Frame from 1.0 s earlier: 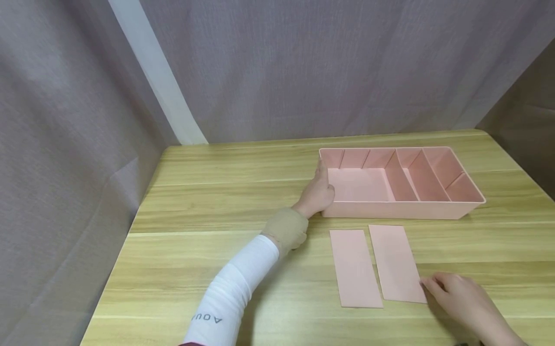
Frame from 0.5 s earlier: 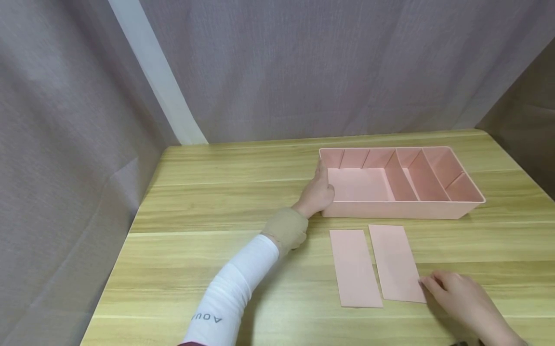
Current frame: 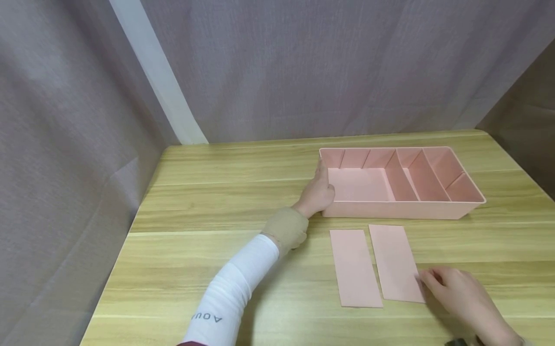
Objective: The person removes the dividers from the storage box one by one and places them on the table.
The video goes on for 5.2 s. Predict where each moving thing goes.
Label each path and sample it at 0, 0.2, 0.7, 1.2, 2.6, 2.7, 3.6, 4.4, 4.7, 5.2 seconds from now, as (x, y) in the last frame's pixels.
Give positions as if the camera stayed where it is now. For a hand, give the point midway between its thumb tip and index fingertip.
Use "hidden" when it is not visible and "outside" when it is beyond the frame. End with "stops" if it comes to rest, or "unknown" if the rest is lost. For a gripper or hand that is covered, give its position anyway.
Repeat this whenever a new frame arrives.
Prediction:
right hand: (436, 279) (435, 275) (431, 267) (428, 258) (426, 233) (427, 232) (427, 222) (428, 209) (428, 205) (425, 199)

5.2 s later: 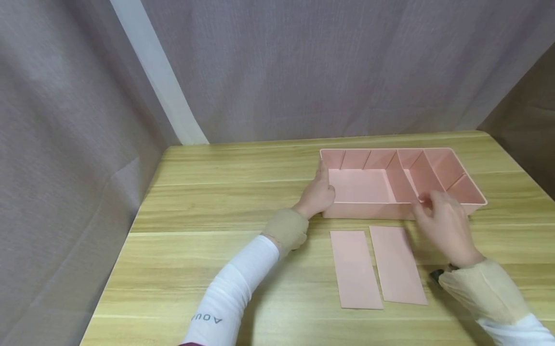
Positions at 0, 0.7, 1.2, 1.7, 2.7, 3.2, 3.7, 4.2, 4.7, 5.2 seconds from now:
right hand: (426, 201) (426, 194) stops

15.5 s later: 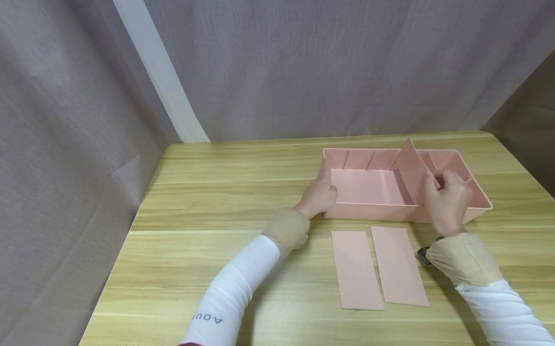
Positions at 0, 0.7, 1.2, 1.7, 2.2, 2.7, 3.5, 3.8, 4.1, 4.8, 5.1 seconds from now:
right hand: (439, 175) (439, 174) (439, 175) (439, 176) (439, 176) (435, 177) (436, 177) (435, 181) (433, 191) stops

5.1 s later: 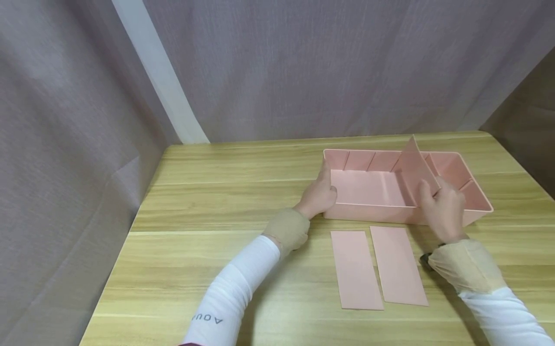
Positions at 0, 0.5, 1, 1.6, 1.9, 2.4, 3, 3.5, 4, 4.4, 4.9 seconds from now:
pink plastic divider: (416, 173) (419, 171) (422, 169) (425, 168) (426, 169) (430, 173) (436, 179) (440, 185) (445, 192) (445, 199) (445, 206)
right hand: (434, 188) (436, 187) (438, 185) (441, 184) (442, 187) (447, 192) (451, 200) (456, 207) (463, 217) (462, 221) (462, 227)

